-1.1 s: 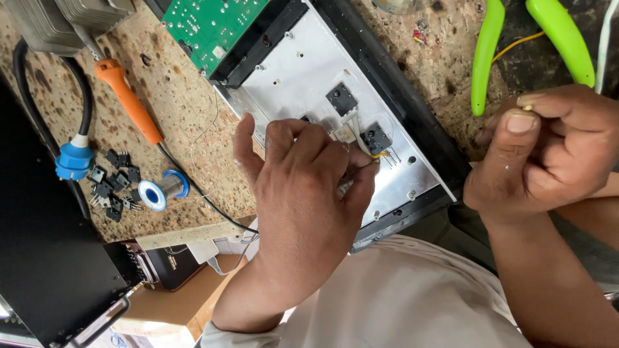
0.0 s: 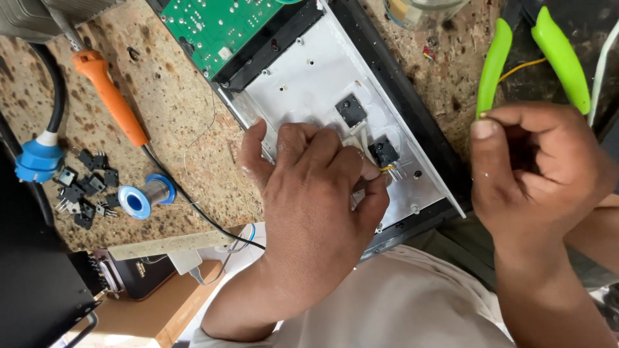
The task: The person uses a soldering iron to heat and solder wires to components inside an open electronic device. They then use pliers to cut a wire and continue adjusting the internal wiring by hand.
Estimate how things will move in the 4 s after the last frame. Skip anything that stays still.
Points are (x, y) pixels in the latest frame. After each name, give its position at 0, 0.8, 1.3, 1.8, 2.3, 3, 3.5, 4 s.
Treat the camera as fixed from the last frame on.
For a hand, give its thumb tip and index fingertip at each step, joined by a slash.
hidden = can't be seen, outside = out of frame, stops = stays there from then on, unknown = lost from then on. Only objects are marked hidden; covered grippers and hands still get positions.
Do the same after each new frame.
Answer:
green-handled cutting pliers: (530, 50) (530, 50) (523, 50) outside (496, 303) (489, 326) (451, 331) (447, 333)
small resistor with wire leads: (483, 115) (431, 83) (442, 90) (442, 90) (442, 90) (442, 90) hidden hidden
small resistor with wire leads: hidden hidden hidden hidden (386, 193) (365, 282) outside outside
left hand: (372, 173)/(354, 191) (369, 172)/(350, 191) (370, 178)/(354, 195) (367, 181)/(353, 198) (378, 196)/(365, 208) (359, 283)/(356, 289) outside outside
right hand: (490, 113)/(498, 112) (437, 84)/(450, 87) (561, 50)/(558, 11) (613, 195)/(605, 206) outside/(458, 239) outside/(499, 305) (432, 327)/(422, 308) (435, 326)/(421, 311)

